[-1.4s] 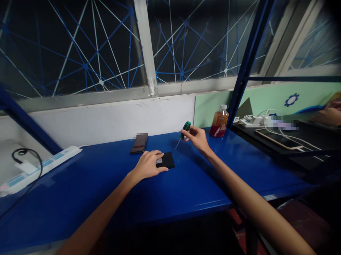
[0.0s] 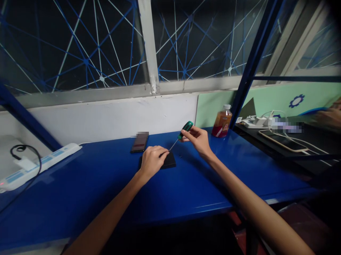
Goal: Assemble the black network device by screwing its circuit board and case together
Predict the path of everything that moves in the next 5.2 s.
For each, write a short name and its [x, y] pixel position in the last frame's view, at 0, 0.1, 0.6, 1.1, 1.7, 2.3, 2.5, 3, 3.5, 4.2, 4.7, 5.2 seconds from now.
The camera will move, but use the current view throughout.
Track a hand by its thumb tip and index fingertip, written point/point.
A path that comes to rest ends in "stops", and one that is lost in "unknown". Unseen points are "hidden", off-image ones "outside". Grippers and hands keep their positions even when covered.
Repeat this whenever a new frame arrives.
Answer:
green and black screwdriver: [182, 135] [182, 134] [183, 132] [181, 131] [181, 133] [191, 132] stops
left hand: [167, 152]/[170, 153] [167, 150]/[169, 151] [162, 144]/[163, 144] [159, 140]/[160, 145] [160, 140]/[160, 147] [172, 159]/[171, 152] [175, 168]/[172, 152] [172, 162]/[169, 143] stops
right hand: [183, 131]/[183, 133] [183, 131]/[183, 132] [188, 128]/[188, 131] [186, 129]/[186, 130] [183, 133]/[183, 132] [192, 127]/[196, 119] [192, 127]/[196, 119] [193, 126]/[198, 118] [191, 127]/[196, 120] [194, 125]/[196, 119] stops

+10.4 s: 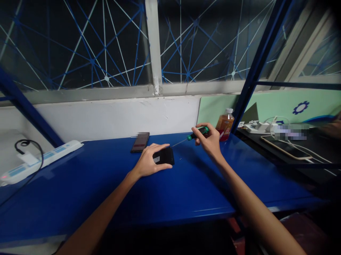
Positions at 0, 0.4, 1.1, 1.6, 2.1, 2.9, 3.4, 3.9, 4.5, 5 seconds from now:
right hand: [193, 129]/[197, 127] [194, 129]/[197, 127] [193, 129]/[195, 126] [192, 130]/[197, 126] [194, 128]/[197, 126] [191, 131]/[196, 124] [191, 131]/[196, 123] [189, 133]/[195, 123] stops

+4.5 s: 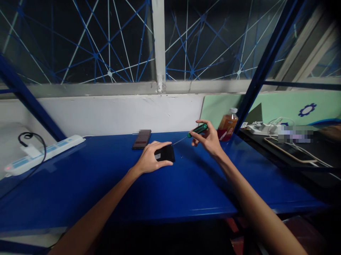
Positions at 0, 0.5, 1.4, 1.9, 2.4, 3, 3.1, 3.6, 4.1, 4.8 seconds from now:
green and black screwdriver: [192, 133] [193, 134] [194, 140] [191, 140] [189, 141] [189, 142] [189, 142] [195, 137] stops
black network device: [160, 154] [162, 155] [158, 162] [158, 162] [158, 162] [158, 162] [158, 162] [158, 160] [160, 152] [160, 152]
left hand: [173, 163]/[173, 144] [174, 165]/[174, 145] [174, 172]/[176, 152] [174, 160]/[175, 157] [175, 159]/[175, 161] [173, 157]/[175, 160] [174, 158]/[176, 157] [176, 168]/[176, 150] [172, 156]/[171, 141] [172, 156]/[171, 141]
right hand: [191, 133]/[197, 122] [192, 133]/[197, 124] [193, 138]/[194, 130] [190, 136]/[193, 129] [188, 137]/[190, 130] [187, 138]/[189, 130] [188, 137]/[190, 130] [195, 133]/[198, 125] [195, 131]/[201, 125] [192, 131]/[197, 123]

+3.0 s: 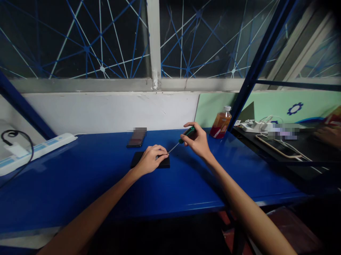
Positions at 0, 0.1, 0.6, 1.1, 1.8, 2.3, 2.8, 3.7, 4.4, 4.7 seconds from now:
green and black screwdriver: [183, 139] [184, 139] [190, 134] stops
black network device: [152, 159] [152, 159] [153, 158] [155, 149] stops
left hand: [168, 155]/[170, 157] [169, 156]/[171, 155] [171, 165]/[171, 147] [167, 153]/[166, 138] stops
right hand: [182, 135]/[184, 128] [183, 135]/[185, 127] [189, 130]/[193, 123] [190, 128]/[195, 122] [187, 128]/[192, 120] [190, 125]/[193, 124] [192, 125]/[193, 123] stops

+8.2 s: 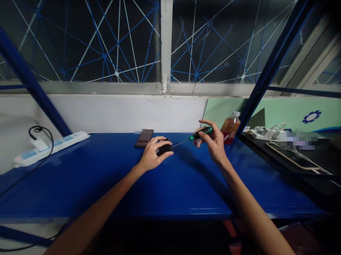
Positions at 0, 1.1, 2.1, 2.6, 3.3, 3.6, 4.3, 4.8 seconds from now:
green and black screwdriver: [194, 137] [194, 138] [193, 137] [194, 137] [195, 138] [200, 136] [196, 143] [196, 144]
black network device: [161, 149] [162, 149] [161, 149] [161, 149] [162, 148] [163, 149] [158, 160] [158, 161]
left hand: [172, 152]/[172, 145] [172, 152]/[173, 145] [173, 153]/[173, 146] [173, 153]/[173, 147] [173, 153]/[173, 148] [174, 154]/[175, 149] [176, 167]/[178, 158] [171, 169]/[177, 155]
right hand: [199, 131]/[200, 122] [195, 132]/[199, 126] [195, 133]/[200, 125] [194, 134]/[201, 127] [193, 134]/[203, 128] [201, 129]/[208, 125] [195, 138]/[197, 133] [196, 137]/[198, 133]

